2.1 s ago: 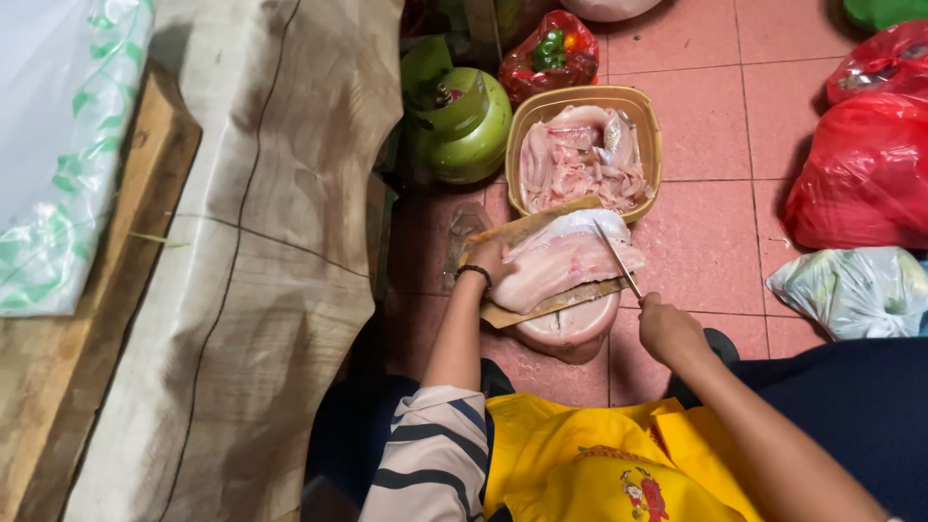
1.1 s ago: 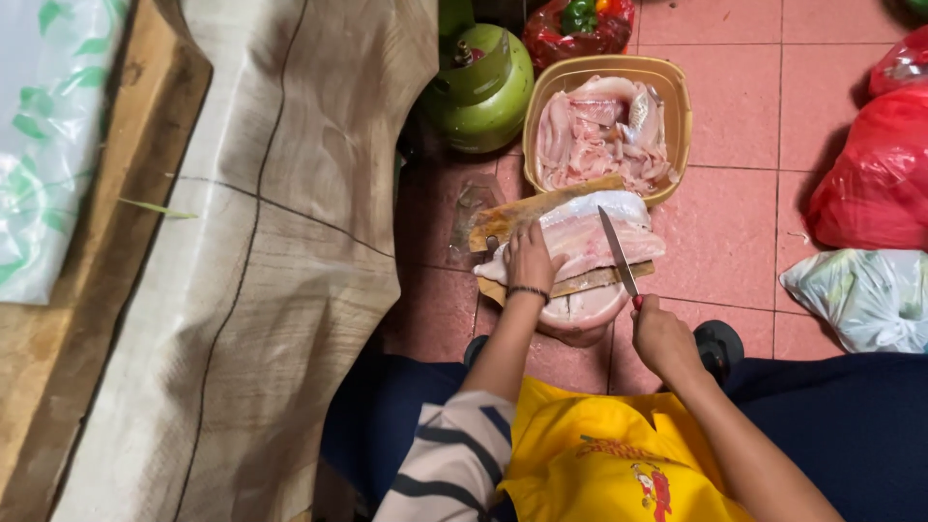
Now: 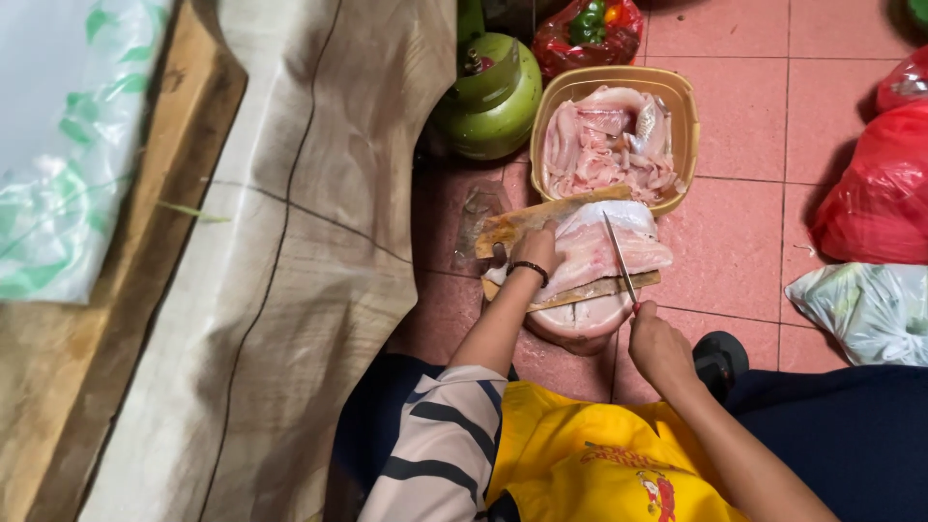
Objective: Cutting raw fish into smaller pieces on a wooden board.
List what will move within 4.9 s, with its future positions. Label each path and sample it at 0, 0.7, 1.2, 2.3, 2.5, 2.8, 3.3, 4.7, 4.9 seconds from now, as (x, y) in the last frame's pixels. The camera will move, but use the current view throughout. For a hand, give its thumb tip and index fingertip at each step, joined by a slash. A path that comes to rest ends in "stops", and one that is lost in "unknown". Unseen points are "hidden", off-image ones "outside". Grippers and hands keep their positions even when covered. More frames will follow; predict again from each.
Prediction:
red-handled knife: (622, 265) (610, 262) (608, 263) (596, 271) (596, 271) (597, 271) (596, 271) (561, 256) (572, 278)
left hand: (565, 254)/(553, 229) (575, 268)/(582, 250) (572, 269)/(578, 247) (535, 287)/(512, 251) (530, 274)/(519, 254) (512, 254)/(516, 239) (549, 278)/(556, 257) (564, 281)/(550, 264) (564, 281)/(550, 265)
right hand: (636, 318)/(645, 323) (629, 307)/(638, 317) (628, 308)/(638, 318) (621, 312)/(627, 322) (619, 315)/(626, 323) (619, 317)/(627, 323) (620, 315)/(629, 324) (591, 306)/(592, 297) (601, 331)/(602, 322)

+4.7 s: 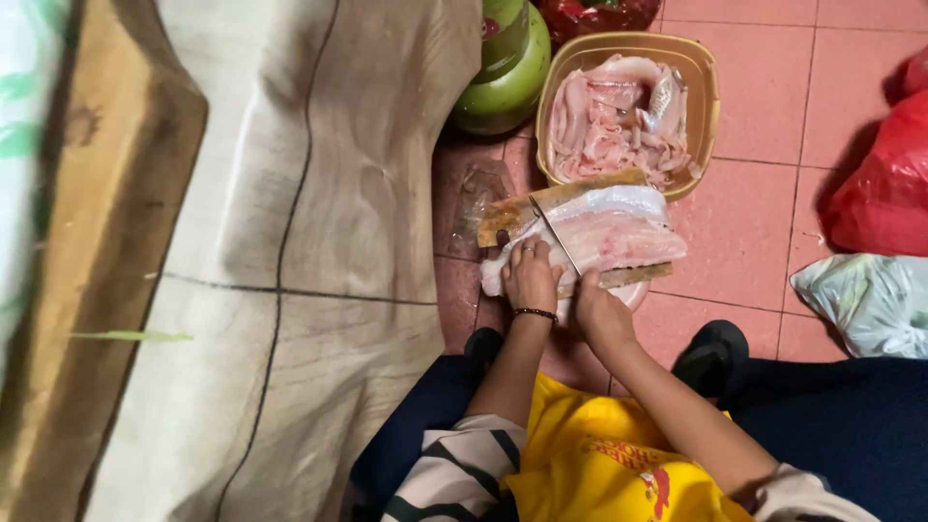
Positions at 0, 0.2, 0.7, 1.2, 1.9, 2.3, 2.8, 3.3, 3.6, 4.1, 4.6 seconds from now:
red-handled knife: (561, 244) (572, 266) (596, 309) (592, 320) (596, 318) (629, 295) (655, 289) (644, 276) (633, 271) (619, 275) (619, 277)
large fish fillet: (597, 235) (594, 237) (593, 232) (591, 234) (580, 131) stops
small fish fillet piece: hidden hidden (492, 270) (481, 273) (481, 273) (532, 273) (582, 226) (563, 245) (556, 250) (570, 254) (561, 246)
left hand: (563, 269)/(549, 251) (563, 269)/(549, 252) (552, 259)/(537, 239) (571, 232)/(561, 204) (579, 134)/(573, 114) (524, 269)/(545, 251) (591, 225)/(585, 205) (549, 244)/(529, 240) (540, 255)/(510, 220) (599, 260)/(596, 232) (597, 253)/(591, 231)
right hand: (591, 296)/(592, 286) (601, 322)/(602, 312) (618, 368)/(630, 363) (618, 367)/(625, 366) (625, 369)/(631, 365) (645, 349)/(657, 349) (670, 342)/(676, 345) (655, 335)/(661, 334) (648, 322)/(647, 327) (642, 326)/(638, 324) (641, 331)/(643, 332)

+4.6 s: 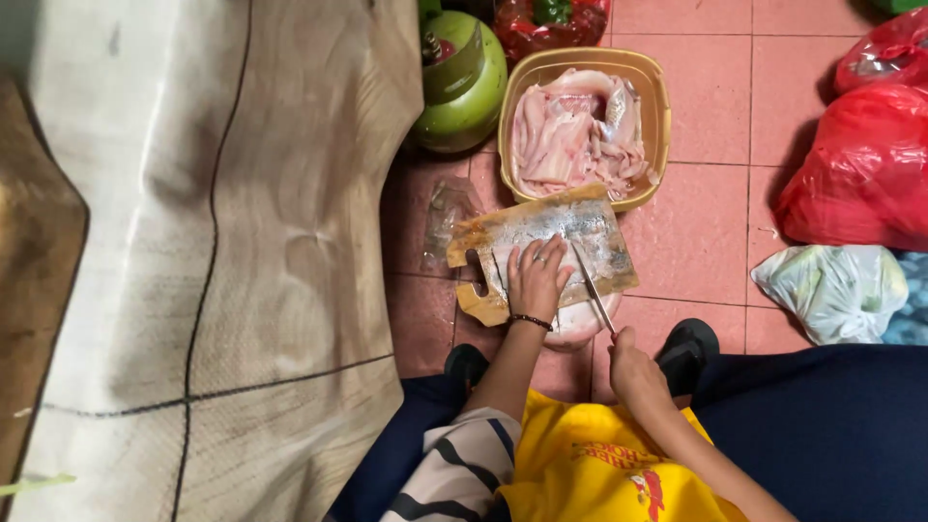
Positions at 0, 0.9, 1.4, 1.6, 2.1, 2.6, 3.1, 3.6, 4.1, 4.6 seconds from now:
red-handled knife: (594, 294) (584, 277) (577, 271) (573, 261) (578, 273) (576, 273) (582, 274) (579, 283) (582, 300) (585, 265)
left hand: (573, 269)/(566, 247) (567, 263)/(564, 250) (565, 259)/(559, 244) (565, 259)/(561, 247) (564, 263)/(562, 254) (562, 263)/(561, 258) (566, 266)/(564, 255) (564, 263)/(562, 257) (564, 268)/(560, 257) (553, 270)/(552, 259)
right hand: (618, 349)/(621, 349) (605, 321)/(613, 331) (600, 313)/(605, 321) (595, 311)/(596, 309) (597, 327)/(602, 319) (595, 324)/(603, 327) (606, 320)/(610, 331) (598, 329)/(604, 339) (607, 360)/(606, 358) (608, 311)/(608, 316)

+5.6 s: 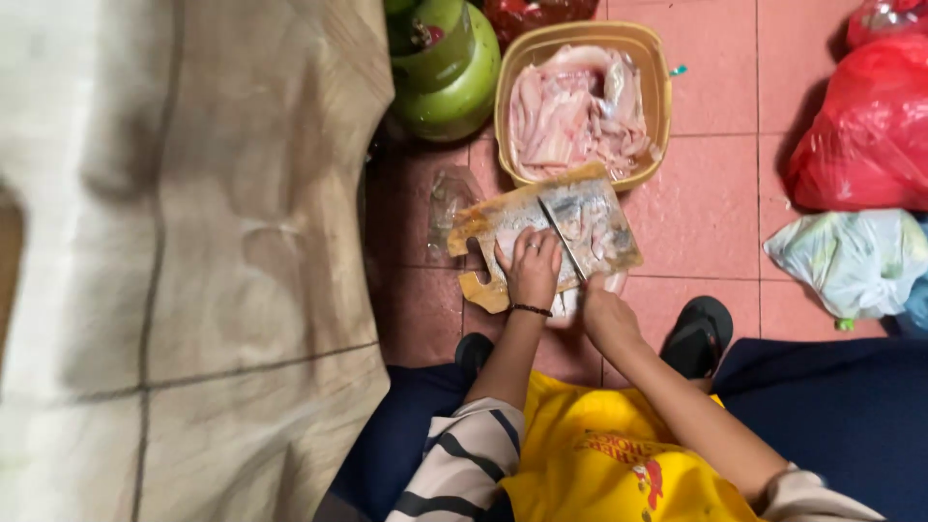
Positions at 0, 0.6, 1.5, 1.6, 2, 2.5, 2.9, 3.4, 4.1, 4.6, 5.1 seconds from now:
red-handled knife: (566, 245) (575, 267) (563, 248) (575, 268) (576, 264) (562, 240) (558, 231) (575, 256) (580, 284) (585, 285) (574, 268)
right hand: (591, 288)/(592, 291) (604, 305)/(609, 315) (595, 302)/(596, 283) (606, 324)/(607, 313) (603, 308)/(610, 319) (595, 290)/(592, 290) (580, 277)/(587, 276) (604, 299)/(613, 308) (610, 329)/(612, 333) (615, 335)/(622, 336) (603, 309)/(615, 319)

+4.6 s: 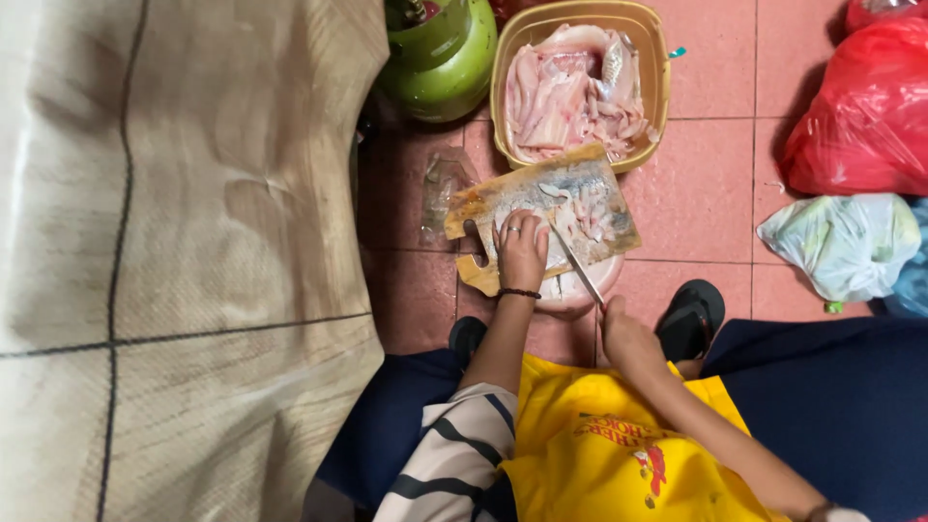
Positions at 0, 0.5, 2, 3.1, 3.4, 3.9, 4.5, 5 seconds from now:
red-handled knife: (579, 268) (568, 251) (566, 256) (571, 269) (565, 250) (562, 252) (566, 261) (566, 270)
right hand: (608, 318)/(615, 320) (596, 293)/(608, 302) (593, 295)/(601, 305) (594, 312)/(603, 313) (589, 295)/(599, 302) (590, 301)/(590, 304) (596, 307)/(602, 312) (589, 317)/(600, 316)

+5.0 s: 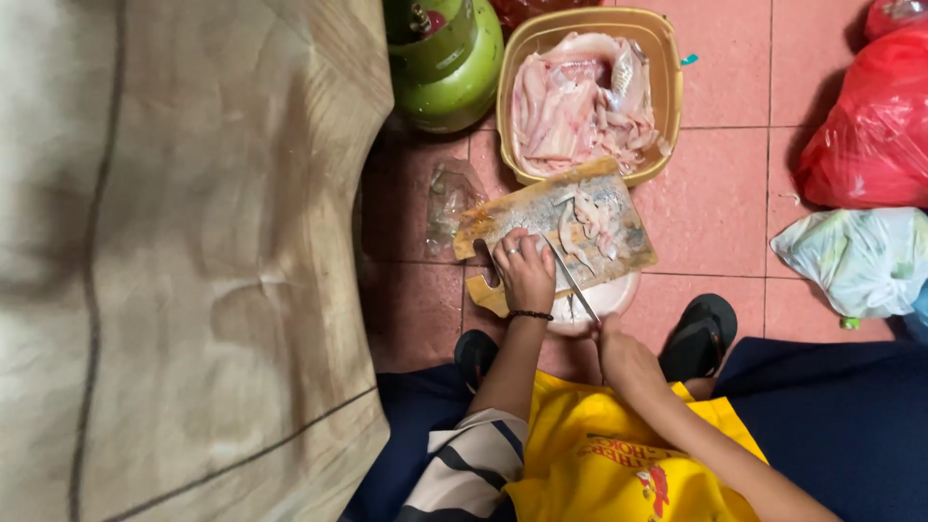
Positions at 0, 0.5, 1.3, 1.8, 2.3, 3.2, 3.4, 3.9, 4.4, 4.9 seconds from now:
red-handled knife: (574, 287) (581, 301) (547, 244) (549, 251) (585, 246) (761, 215) (760, 202) (760, 215) (753, 221) (749, 231)
small fish fillet piece: (519, 251) (526, 250) (521, 258) (524, 260) (533, 274) (626, 277) (626, 277) (626, 277) (626, 277) (595, 297)
bunch of thin fish strips: (587, 228) (587, 228) (587, 228) (587, 228) (593, 222) (599, 235) (602, 231) (598, 89) (595, 112) (595, 112)
left hand: (547, 246)/(537, 241) (540, 244)/(533, 237) (540, 243)/(533, 244) (540, 242)/(534, 246) (541, 247)/(534, 249) (607, 254)/(627, 218) (627, 235)/(614, 218) (613, 136)/(614, 104) (598, 211)/(598, 209) (538, 264)/(544, 260)
right hand: (598, 337)/(609, 335) (611, 348)/(606, 344) (574, 295)/(578, 291) (578, 301)/(578, 298) (603, 296)/(613, 291) (785, 268)/(795, 270) (787, 258)/(800, 258) (788, 262)/(802, 264) (783, 270)/(799, 270) (781, 281)/(794, 281)

